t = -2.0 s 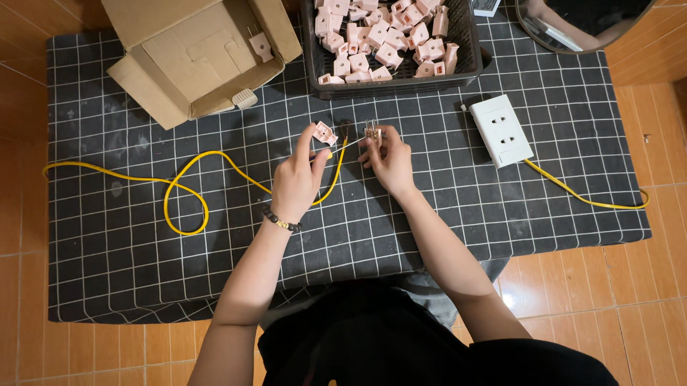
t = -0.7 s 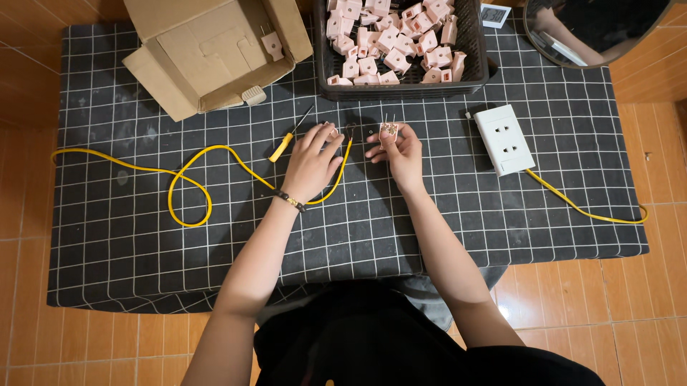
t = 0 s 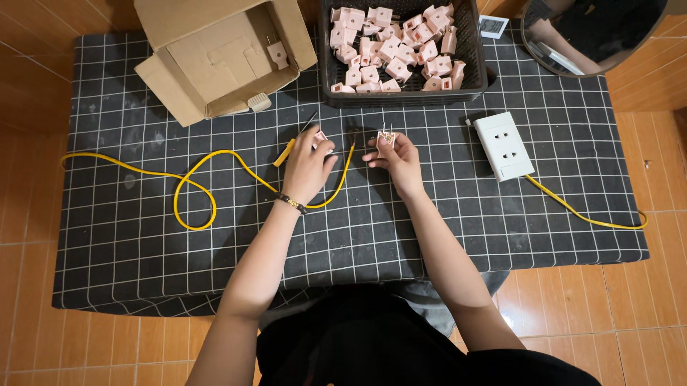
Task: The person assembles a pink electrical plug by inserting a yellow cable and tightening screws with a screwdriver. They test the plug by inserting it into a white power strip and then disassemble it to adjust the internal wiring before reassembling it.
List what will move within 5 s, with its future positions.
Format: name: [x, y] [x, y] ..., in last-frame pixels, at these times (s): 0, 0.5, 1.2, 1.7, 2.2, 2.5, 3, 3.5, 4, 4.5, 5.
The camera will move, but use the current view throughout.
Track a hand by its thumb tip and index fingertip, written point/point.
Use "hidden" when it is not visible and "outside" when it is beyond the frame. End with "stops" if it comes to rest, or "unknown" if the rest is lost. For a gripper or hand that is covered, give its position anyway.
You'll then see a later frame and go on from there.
pink plug body with metal prongs: [385, 139] [374, 148] [380, 143] [371, 145] [361, 155] [361, 154] [390, 136] [401, 131] [396, 130] [384, 137] [371, 148]
pink plug cover half: [320, 139] [346, 150] [354, 152] [356, 154] [358, 156] [359, 155] hidden hidden hidden hidden hidden
left hand: [337, 154]/[333, 143] [356, 163]/[343, 145] [353, 166]/[351, 137] [353, 167]/[352, 138] [352, 167]/[355, 142] [351, 170]/[357, 145] [354, 167]/[354, 151] [344, 156]/[349, 140] [358, 166]/[368, 163] [355, 161]/[365, 154] [348, 151]/[354, 148]
right hand: [379, 135]/[376, 131] [372, 144]/[363, 145] [380, 138]/[368, 136] [367, 147]/[361, 142] [361, 162]/[351, 146] [353, 162]/[350, 145] [379, 136]/[381, 127] [393, 128]/[393, 121] [391, 128]/[388, 128] [375, 139]/[376, 133] [368, 147]/[360, 145]

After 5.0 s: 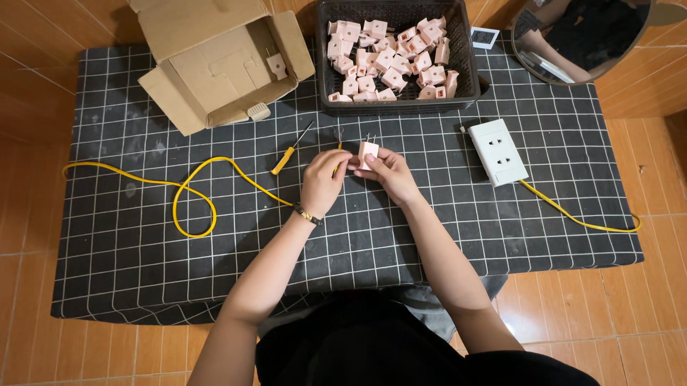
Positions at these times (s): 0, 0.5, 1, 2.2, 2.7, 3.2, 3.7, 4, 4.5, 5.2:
pink plug body with metal prongs: [368, 154] [367, 153] [360, 158] [335, 152] [339, 158] [347, 162] [351, 167] [349, 164] [353, 163] [391, 140]
yellow-handled screwdriver: [290, 151] [290, 151] [290, 151] [290, 151] [290, 151] [290, 151] [290, 151] [290, 151] [290, 151] [313, 152]
left hand: [346, 158]/[352, 154] [345, 160]/[349, 154] [350, 164]/[348, 148] [342, 152]/[336, 140] [344, 152]/[340, 142] [352, 157]/[348, 146] [357, 160]/[354, 149] [354, 161]/[351, 148] [354, 161]/[349, 148] [302, 151]/[307, 140]
right hand: [365, 153]/[357, 152] [360, 156]/[359, 151] [348, 170]/[352, 156] [365, 159]/[369, 134] [368, 144]/[370, 141] [362, 149]/[364, 149] [349, 162]/[358, 137] [355, 161]/[364, 129] [350, 162]/[361, 141] [391, 138]/[403, 145]

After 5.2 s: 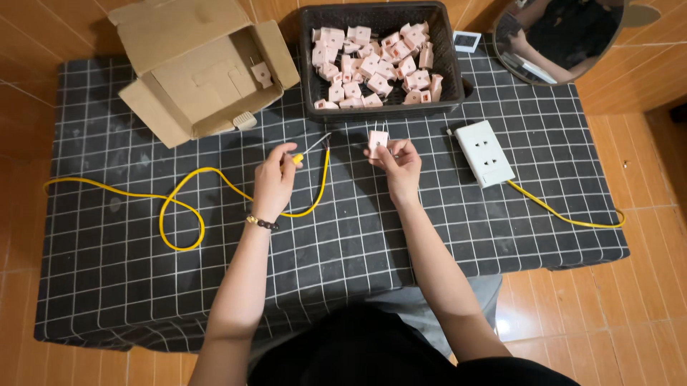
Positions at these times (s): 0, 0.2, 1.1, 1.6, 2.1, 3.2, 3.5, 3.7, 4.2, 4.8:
yellow-handled screwdriver: [301, 157] [320, 165] [332, 169] stops
left hand: [290, 156]/[295, 145] [321, 163]/[314, 156] [332, 172]/[330, 167] [332, 172]/[330, 168] [328, 168]/[325, 166] [332, 173]/[329, 163] [333, 173]/[331, 163] [332, 171]/[328, 164] [329, 169]/[331, 157] [324, 166]/[325, 156]
right hand: [378, 140]/[391, 147] [376, 142]/[392, 147] [373, 144]/[390, 153] [366, 149]/[385, 157] [366, 154]/[380, 162] [368, 146]/[379, 128] [365, 148]/[378, 131] [363, 150]/[378, 132] stops

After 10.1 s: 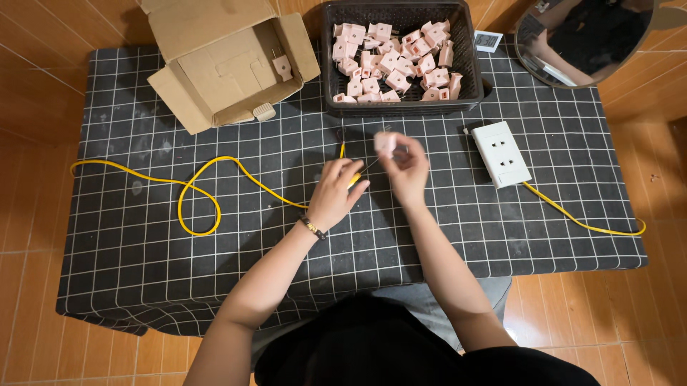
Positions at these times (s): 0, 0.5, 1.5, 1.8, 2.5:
pink plug body with metal prongs: [384, 143] [340, 148] [290, 90] [275, 73] [275, 73]
left hand: [364, 179]/[360, 162] [336, 152]/[330, 144] [290, 46]/[293, 36] [369, 68]/[368, 63] [367, 34]/[351, 25]
right hand: [378, 151]/[393, 133] [358, 170]/[359, 149] [354, 169]/[349, 168] [355, 170]/[350, 168] [357, 162]/[351, 160]

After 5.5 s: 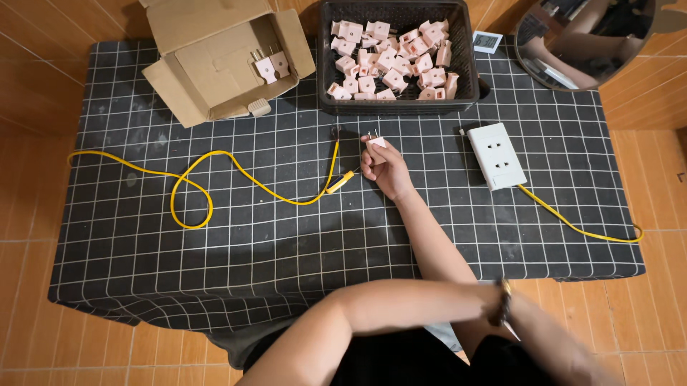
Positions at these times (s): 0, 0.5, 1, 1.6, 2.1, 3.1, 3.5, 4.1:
yellow-handled screwdriver: [349, 175] [349, 175] [354, 171] [343, 160] [344, 160] [338, 156] [336, 156] [333, 160]
pink two-prong plug: [377, 145] [377, 143] [398, 147] [400, 142] [398, 143] [388, 144] stops
left hand: [587, 353]/[611, 378] outside [366, 190]/[373, 177] [345, 165]/[343, 154] [343, 164]/[346, 158] [328, 158]/[337, 151] [330, 161]/[335, 143] [321, 152]/[329, 152]
right hand: [365, 134]/[353, 127] [367, 138]/[356, 131] [405, 129]/[382, 118] [412, 131]/[389, 119] [408, 141]/[388, 124] [384, 150]/[387, 131] [381, 148]/[386, 128] [378, 150]/[382, 129]

